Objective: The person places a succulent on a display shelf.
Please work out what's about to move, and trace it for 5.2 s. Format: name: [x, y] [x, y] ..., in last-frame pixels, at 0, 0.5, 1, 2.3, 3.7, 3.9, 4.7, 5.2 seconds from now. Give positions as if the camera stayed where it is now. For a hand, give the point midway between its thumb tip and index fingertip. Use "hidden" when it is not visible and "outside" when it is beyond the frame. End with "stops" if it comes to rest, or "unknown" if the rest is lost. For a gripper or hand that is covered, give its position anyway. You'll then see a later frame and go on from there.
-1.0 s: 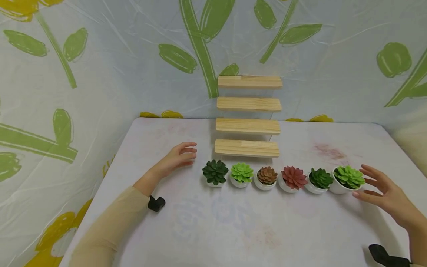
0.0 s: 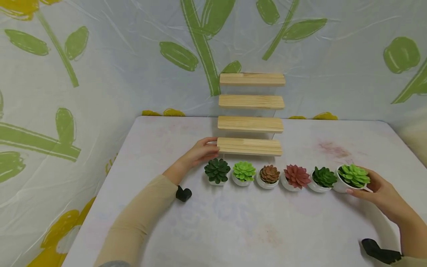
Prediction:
light green succulent in tall white pot: [351, 179] [352, 175] [359, 160] [320, 103] [265, 73] [263, 71] [256, 66] [256, 65]
right hand: [357, 178] [358, 172] [363, 159] [326, 102] [271, 69] [268, 67] [263, 61] [267, 61]

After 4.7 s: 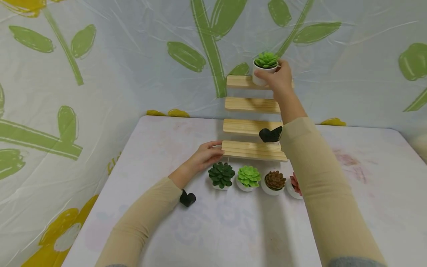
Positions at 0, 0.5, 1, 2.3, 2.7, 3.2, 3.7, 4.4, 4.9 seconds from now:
right hand: [273, 64] [277, 63] [298, 63] [362, 127] [364, 158] [349, 182] [335, 187] [335, 185] [338, 181]

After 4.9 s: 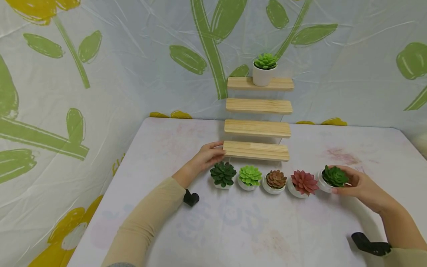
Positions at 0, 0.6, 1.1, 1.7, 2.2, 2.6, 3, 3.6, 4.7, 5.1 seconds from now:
dark green succulent in round white pot: [332, 179] [331, 169] [328, 157] [317, 142] [302, 131] [290, 121] [281, 115] [270, 105] [261, 97] [260, 96]
right hand: [338, 180] [337, 169] [335, 158] [323, 144] [308, 130] [295, 119] [287, 112] [273, 104] [266, 95] [265, 94]

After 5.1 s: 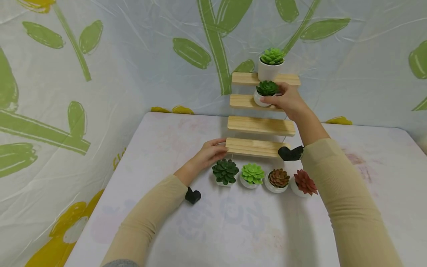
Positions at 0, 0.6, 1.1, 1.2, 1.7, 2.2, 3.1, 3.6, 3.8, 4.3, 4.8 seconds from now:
right hand: [271, 91] [270, 91] [279, 91] [282, 91] [296, 100] [313, 121] [320, 168] [321, 180] [319, 182] [313, 185] [311, 184]

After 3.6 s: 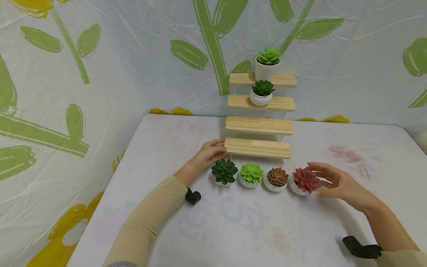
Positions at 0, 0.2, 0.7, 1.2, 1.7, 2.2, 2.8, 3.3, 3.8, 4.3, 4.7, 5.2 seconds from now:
red succulent in white pot: [304, 182] [304, 182] [304, 182] [304, 181] [304, 177] [306, 163] [290, 140] [275, 126] [263, 121] [257, 118] [253, 117] [251, 116]
right hand: [318, 178] [317, 180] [311, 183] [309, 182] [310, 179] [312, 166] [295, 142] [281, 127] [268, 121] [262, 119] [258, 118] [256, 117]

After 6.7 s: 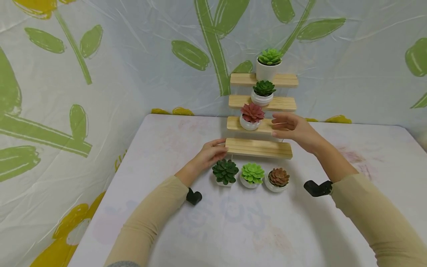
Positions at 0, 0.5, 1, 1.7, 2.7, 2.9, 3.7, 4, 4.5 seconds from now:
brown succulent in white pot: [278, 179] [278, 179] [278, 179] [278, 179] [277, 178] [278, 175] [284, 166] [286, 160] [289, 147]
right hand: [279, 124] [295, 134] [299, 154] [290, 173] [283, 179] [285, 176] [290, 166] [292, 160] [294, 147]

